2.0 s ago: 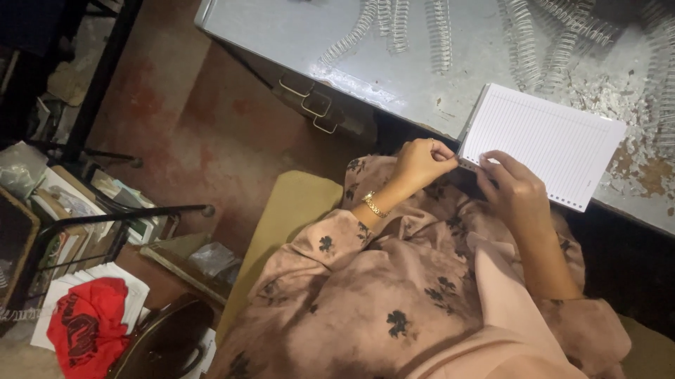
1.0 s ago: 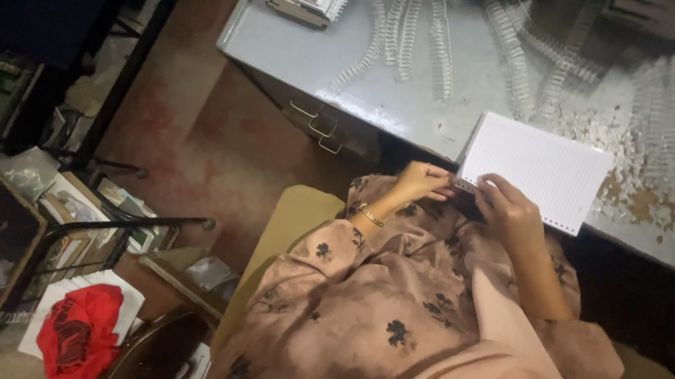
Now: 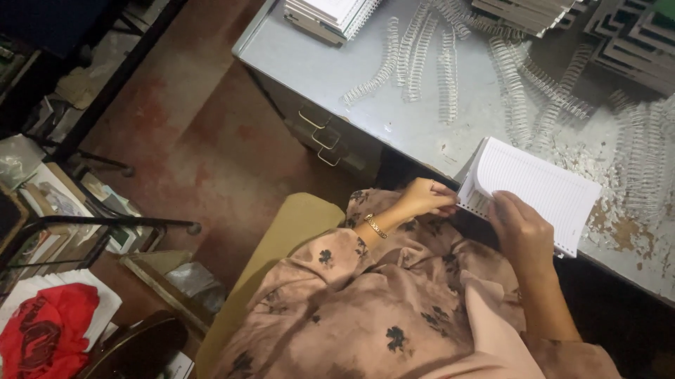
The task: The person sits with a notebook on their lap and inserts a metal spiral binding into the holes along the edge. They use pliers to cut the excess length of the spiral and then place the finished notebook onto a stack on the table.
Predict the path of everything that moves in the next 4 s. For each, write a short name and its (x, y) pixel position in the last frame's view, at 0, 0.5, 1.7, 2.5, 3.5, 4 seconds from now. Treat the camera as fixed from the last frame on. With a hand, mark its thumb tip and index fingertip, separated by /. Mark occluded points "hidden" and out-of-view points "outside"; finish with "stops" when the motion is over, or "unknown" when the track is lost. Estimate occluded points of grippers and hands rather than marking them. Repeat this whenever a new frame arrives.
right hand: (489, 205)/(495, 197) (491, 201)/(494, 200) (504, 197)/(506, 192) (476, 207)/(477, 202) (482, 219)/(479, 195) (483, 209)/(481, 200)

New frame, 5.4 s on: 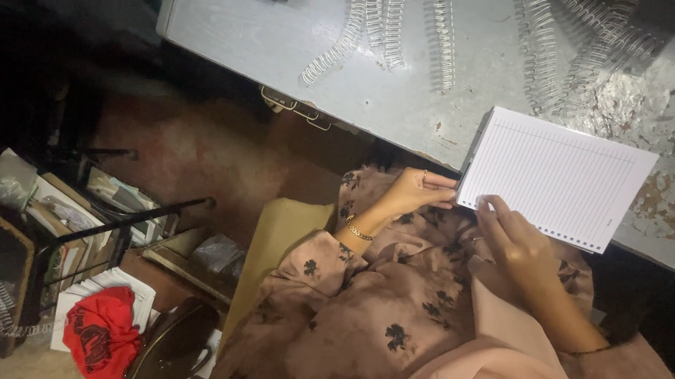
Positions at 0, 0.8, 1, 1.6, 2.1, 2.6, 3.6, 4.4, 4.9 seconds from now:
thin metal pin: hidden hidden hidden hidden (557, 204) hidden hidden hidden (494, 220)
left hand: (454, 195)/(457, 183) (450, 198)/(454, 185) (450, 199)/(454, 186) (457, 194)/(457, 184) (461, 191)/(462, 184) (462, 191)/(463, 183) (463, 188)/(462, 191) (463, 190)/(461, 193) (450, 166)/(457, 186)
right hand: (485, 255)/(478, 207) (484, 240)/(481, 207) (489, 234)/(482, 206) (489, 235)/(478, 210) (545, 206)/(535, 197) (499, 204)/(491, 200) (468, 199)/(465, 200) (469, 201)/(465, 201) (509, 234)/(507, 227)

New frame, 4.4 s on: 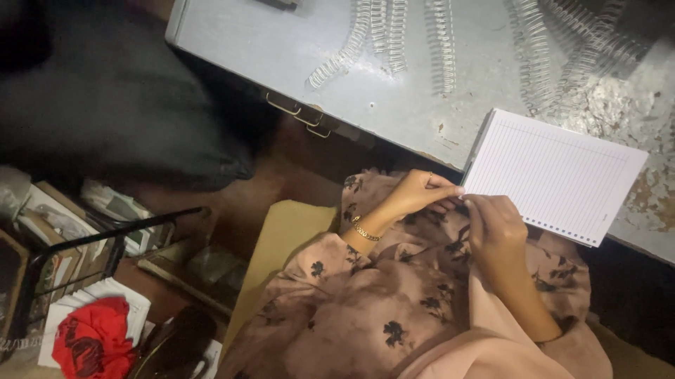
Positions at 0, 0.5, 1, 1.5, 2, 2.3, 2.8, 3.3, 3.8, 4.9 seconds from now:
white lined notebook with punched holes: (553, 176) (547, 179) (547, 179) (547, 179) (540, 180) (542, 181) (546, 181) (538, 179) (534, 180) (511, 188)
thin metal pin: hidden (496, 216) (632, 263) (635, 257) (629, 254) (624, 246) hidden hidden hidden (556, 262)
left hand: (463, 191)/(460, 194) (449, 169)/(456, 188) (508, 245)/(514, 242) (567, 255)/(563, 245) (555, 253)/(557, 248) (558, 254)/(560, 241) (564, 252)/(563, 231) (558, 250)/(560, 238) (552, 248)/(555, 235) (524, 249)/(531, 236)
right hand: (470, 200)/(466, 200) (510, 229)/(508, 222) (652, 271)/(651, 268) (652, 262)/(647, 259) (648, 261)/(651, 258) (642, 256)/(637, 251) (636, 251)/(624, 245) (630, 246)/(624, 243) (634, 250)/(622, 245) (576, 299)/(575, 266)

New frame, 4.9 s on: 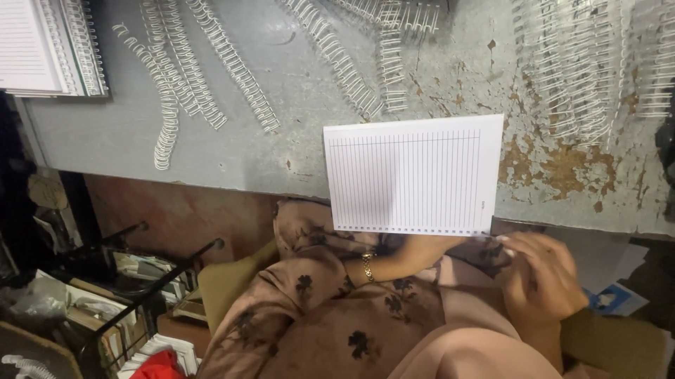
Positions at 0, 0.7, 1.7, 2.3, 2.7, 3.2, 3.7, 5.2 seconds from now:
white lined notebook with punched holes: (413, 176) (410, 176) (423, 202) (427, 204) (425, 203) (422, 201) (423, 199) (427, 205)
thin metal pin: (489, 237) (523, 246) hidden hidden hidden hidden hidden hidden
left hand: (459, 228)/(464, 210) (469, 249)/(456, 226) (470, 255)/(478, 241) (471, 260)/(473, 248) (467, 258)/(470, 247) (465, 256)/(467, 242) (465, 255)/(467, 241) (470, 260)/(473, 251)
right hand: (519, 272)/(506, 240) (557, 258)/(547, 249) (508, 250)/(505, 232) (506, 250)/(501, 233) (505, 251)/(500, 232) (505, 248)/(500, 231) (504, 245)/(499, 230) (509, 252)/(502, 233)

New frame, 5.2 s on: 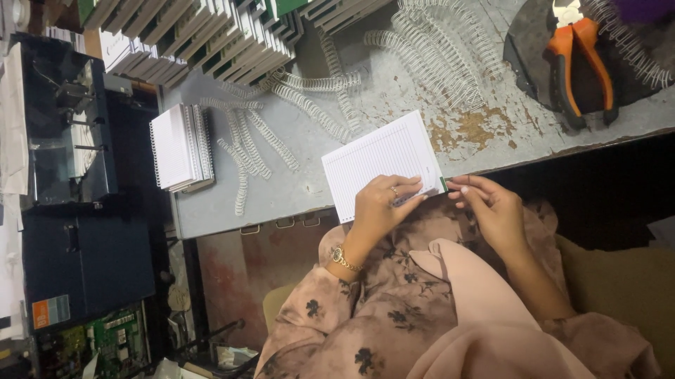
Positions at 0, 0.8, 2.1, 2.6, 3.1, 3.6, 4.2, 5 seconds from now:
white lined notebook with punched holes: (383, 167) (382, 168) (376, 172) (376, 173) (378, 172) (377, 174) (365, 182) (378, 174)
left hand: (424, 197)/(421, 187) (425, 199)/(419, 185) (325, 218)/(337, 230) (338, 219)/(353, 222) (345, 218)/(355, 211) (345, 221)/(358, 209) (394, 234)/(409, 222) (429, 197)/(447, 193)
right hand: (461, 189)/(450, 177) (460, 188)/(450, 176) (480, 180)/(476, 180) (470, 188)/(468, 192) (460, 194)/(457, 198) (471, 189)/(472, 195) (440, 195)/(432, 193) (440, 187)/(434, 166)

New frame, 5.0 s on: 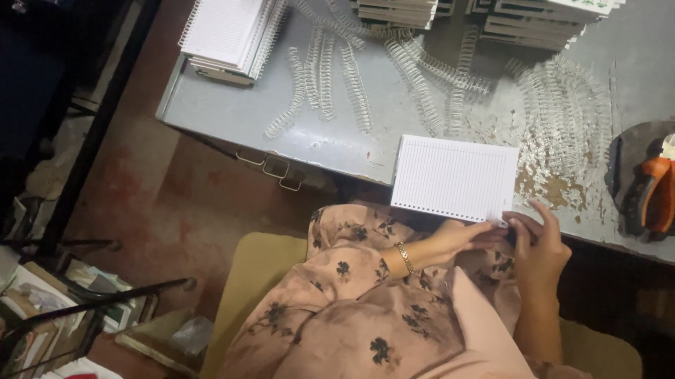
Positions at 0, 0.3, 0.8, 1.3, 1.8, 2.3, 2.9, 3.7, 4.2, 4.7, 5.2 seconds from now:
left hand: (494, 223)/(501, 227) (497, 222)/(498, 230) (496, 228)/(490, 243) (494, 226)/(487, 243) (493, 223)/(495, 227) (492, 225)/(493, 224) (496, 224)/(493, 228) (498, 233)/(494, 223) (442, 244)/(449, 235) (385, 217)/(395, 207) (381, 209)/(391, 201)
right hand: (518, 221)/(530, 202) (530, 223)/(523, 224) (535, 233)/(534, 230) (517, 274)/(506, 250) (512, 214)/(510, 210) (513, 221)/(515, 219) (520, 225)/(518, 223) (523, 227)/(515, 225) (536, 297)/(542, 267) (415, 208)/(408, 205) (392, 198)/(390, 195)

